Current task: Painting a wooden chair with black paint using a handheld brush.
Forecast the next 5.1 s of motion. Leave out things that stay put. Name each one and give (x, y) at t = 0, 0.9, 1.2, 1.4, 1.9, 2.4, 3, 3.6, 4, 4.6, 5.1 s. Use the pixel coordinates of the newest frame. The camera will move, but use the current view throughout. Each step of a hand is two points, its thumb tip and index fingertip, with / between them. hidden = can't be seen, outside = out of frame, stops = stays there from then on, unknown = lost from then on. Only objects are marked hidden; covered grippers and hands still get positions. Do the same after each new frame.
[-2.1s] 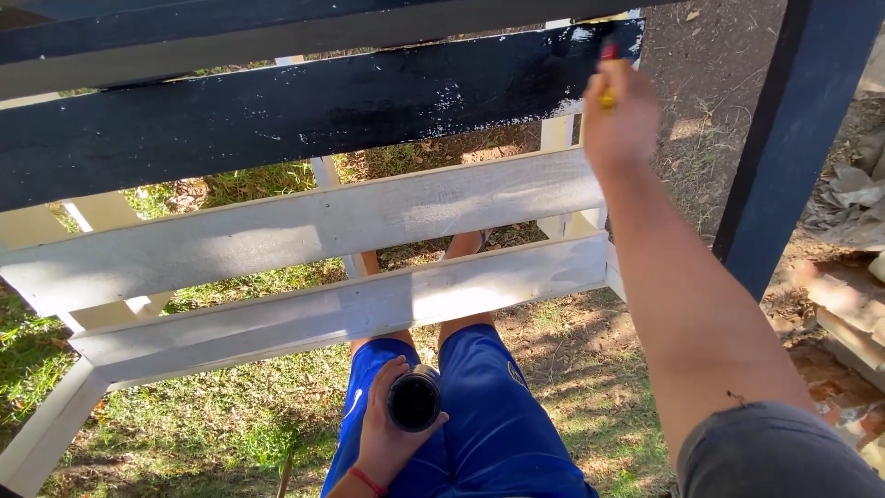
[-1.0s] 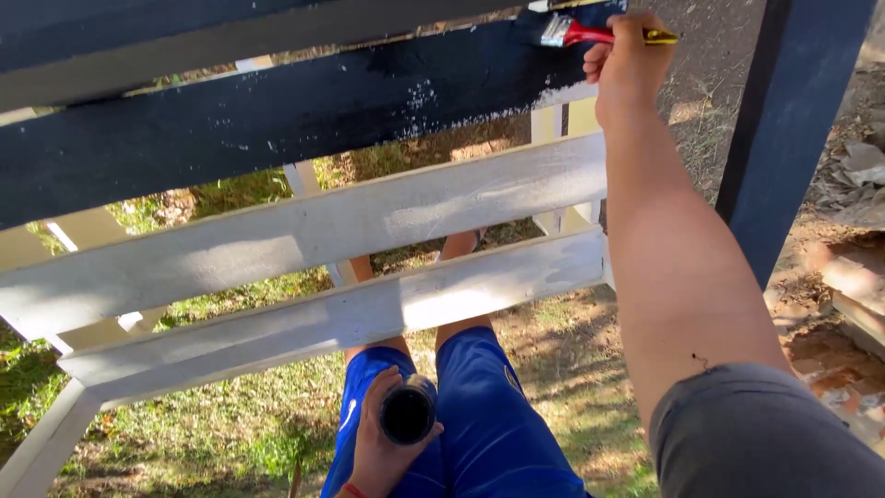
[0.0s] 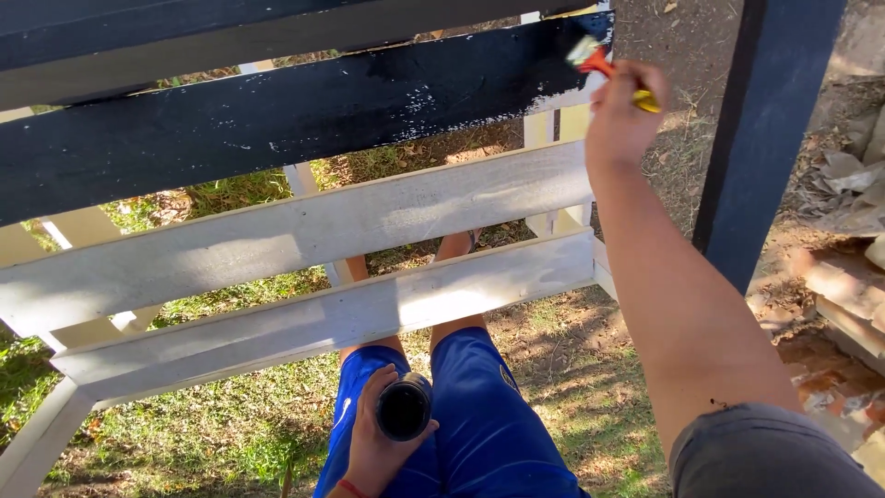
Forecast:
red and yellow paintbrush: (602, 65) (471, 90) (459, 109) (463, 118) (521, 109) (638, 107) (623, 113) (665, 86) (658, 73) (628, 84) (642, 64)
right hand: (602, 63)/(597, 64) (481, 95)/(479, 99) (477, 110)/(473, 118) (474, 121)/(470, 120) (542, 109)/(542, 111) (654, 117)/(649, 126) (648, 118)/(642, 123) (684, 97)/(674, 100) (670, 84)/(664, 89) (633, 73)/(630, 87) (662, 66)/(655, 67)

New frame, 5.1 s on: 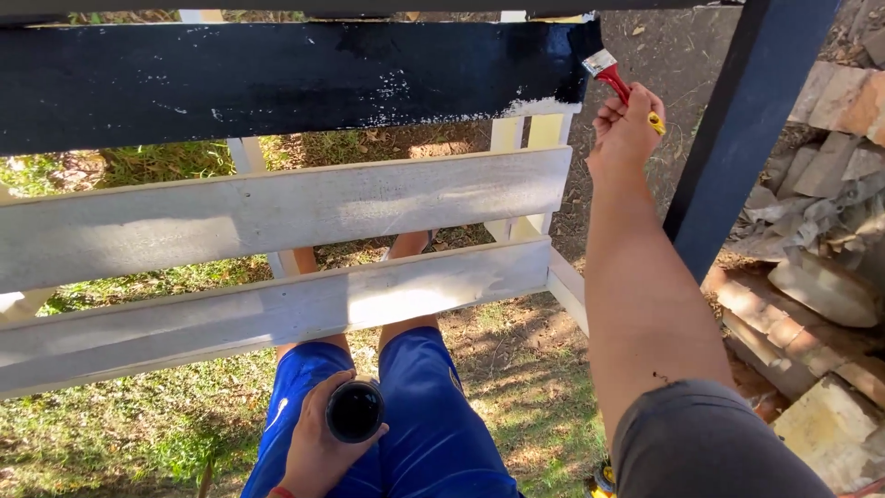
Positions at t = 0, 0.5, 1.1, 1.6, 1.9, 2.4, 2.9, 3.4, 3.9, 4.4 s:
red and yellow paintbrush: (615, 82) (611, 82) (631, 70) (603, 66) (601, 77) (600, 79) (592, 127) (568, 134) (552, 128) (559, 142)
right hand: (634, 87)/(627, 86) (634, 95)/(627, 96) (648, 81)/(638, 75) (604, 78)/(603, 70) (608, 81)/(601, 82) (626, 78)/(623, 80) (600, 141)/(596, 134) (546, 162)/(547, 147) (519, 167)/(521, 135) (561, 152)/(550, 163)

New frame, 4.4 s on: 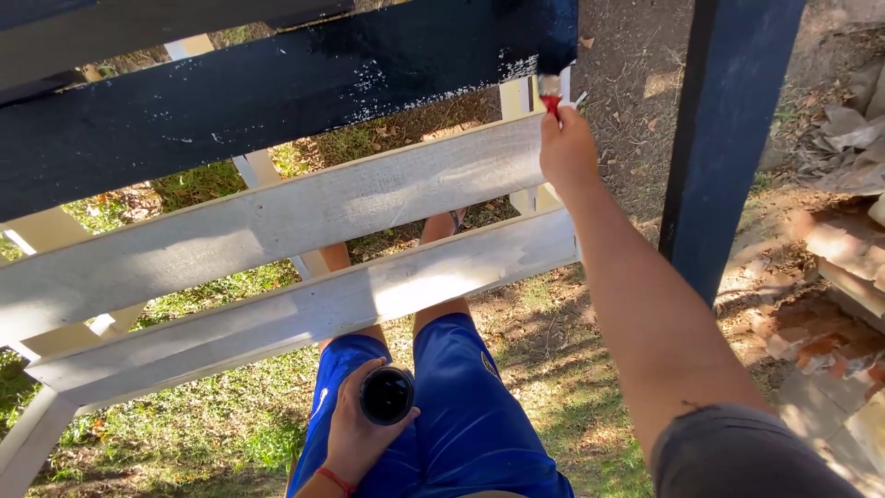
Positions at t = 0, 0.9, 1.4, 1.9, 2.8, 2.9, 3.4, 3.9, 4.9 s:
red and yellow paintbrush: (552, 102) (566, 110) (575, 96) (575, 94) (587, 94) (577, 88) (503, 108) (533, 101) (512, 91)
right hand: (555, 113)/(546, 127) (575, 120)/(563, 134) (582, 103)/(561, 125) (587, 99)/(556, 115) (586, 103)/(565, 121) (581, 97)/(564, 110) (520, 109)/(512, 140) (543, 104)/(538, 120) (522, 105)/(512, 122)

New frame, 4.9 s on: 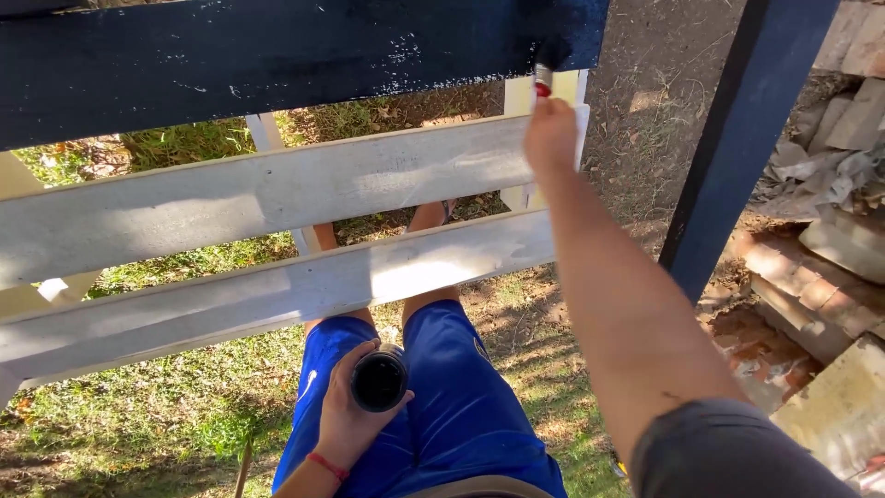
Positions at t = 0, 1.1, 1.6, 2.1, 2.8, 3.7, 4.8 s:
red and yellow paintbrush: (542, 90) (490, 109) (485, 109) (442, 103) (420, 105) (345, 114) (379, 29)
small jar of black paint: (379, 379) (372, 386) (371, 388) (372, 389) (360, 392) stops
left hand: (409, 398)/(373, 346) (402, 406)/(365, 355) (401, 406)/(362, 354) (401, 406)/(363, 354) (391, 414)/(349, 362) stops
right hand: (550, 105)/(536, 120) (494, 114)/(482, 133) (484, 113)/(468, 129) (441, 110)/(444, 124) (426, 122)/(444, 121) (369, 125)/(377, 141) (402, 32)/(417, 61)

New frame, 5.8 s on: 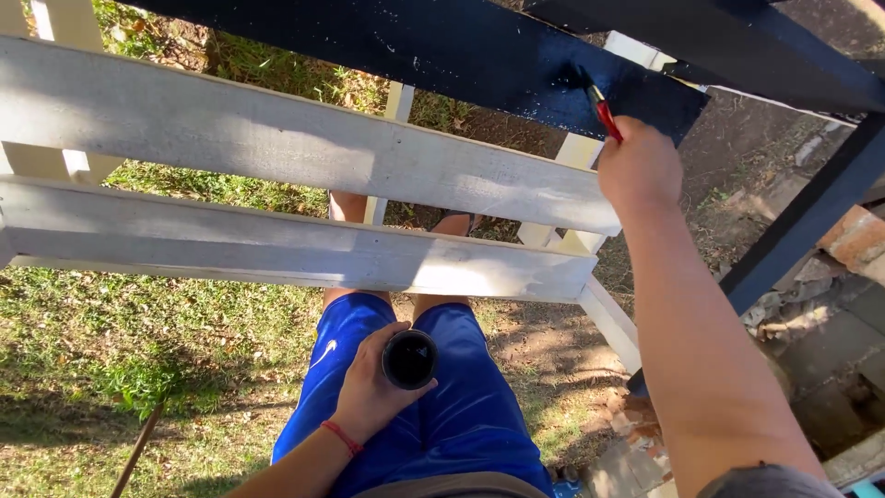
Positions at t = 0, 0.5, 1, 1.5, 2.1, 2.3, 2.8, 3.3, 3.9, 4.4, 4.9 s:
red and yellow paintbrush: (604, 113) (582, 124) (566, 121) (594, 112) (606, 110) (660, 114) (599, 114) (620, 120) (574, 122) (598, 118) (563, 144)
small jar of black paint: (409, 358) (410, 359) (415, 356) (421, 357) (427, 358) stops
left hand: (432, 389)/(404, 329) (435, 388)/(407, 329) (440, 386)/(413, 326) (444, 384)/(415, 326) (447, 388)/(423, 330) stops
right hand: (602, 138)/(595, 146) (592, 135)/(591, 119) (580, 131)/(587, 148) (607, 133)/(590, 119) (603, 116)/(599, 113) (647, 126)/(645, 119) (610, 121)/(601, 113) (633, 118)/(626, 118) (594, 118)/(587, 123) (607, 127)/(602, 129) (559, 156)/(559, 154)

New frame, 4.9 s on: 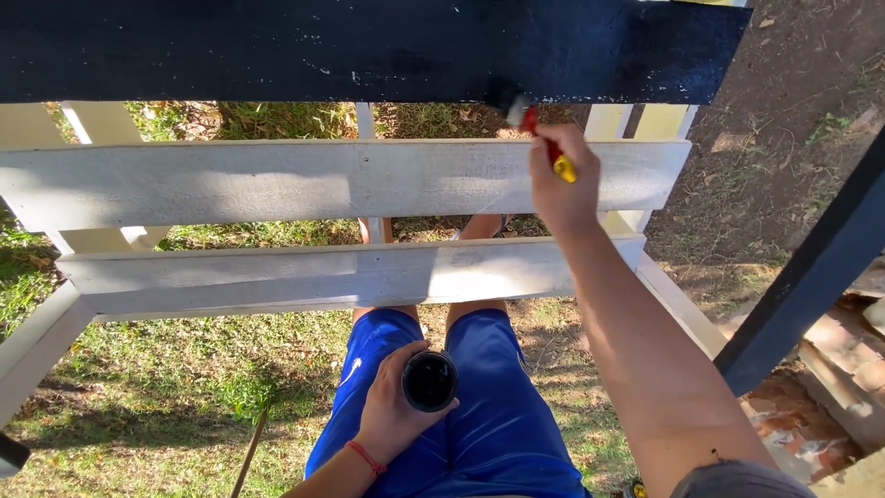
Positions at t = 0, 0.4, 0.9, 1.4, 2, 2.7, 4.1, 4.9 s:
red and yellow paintbrush: (534, 126) (544, 119) (503, 133) (506, 150) (440, 145) (512, 121) (550, 137) (578, 128)
right hand: (531, 142)/(531, 139) (534, 161)/(533, 145) (493, 159)/(491, 159) (484, 186)/(481, 174) (433, 183)/(426, 171) (493, 149)/(492, 146) (534, 174)/(532, 165) (550, 149)/(545, 149)

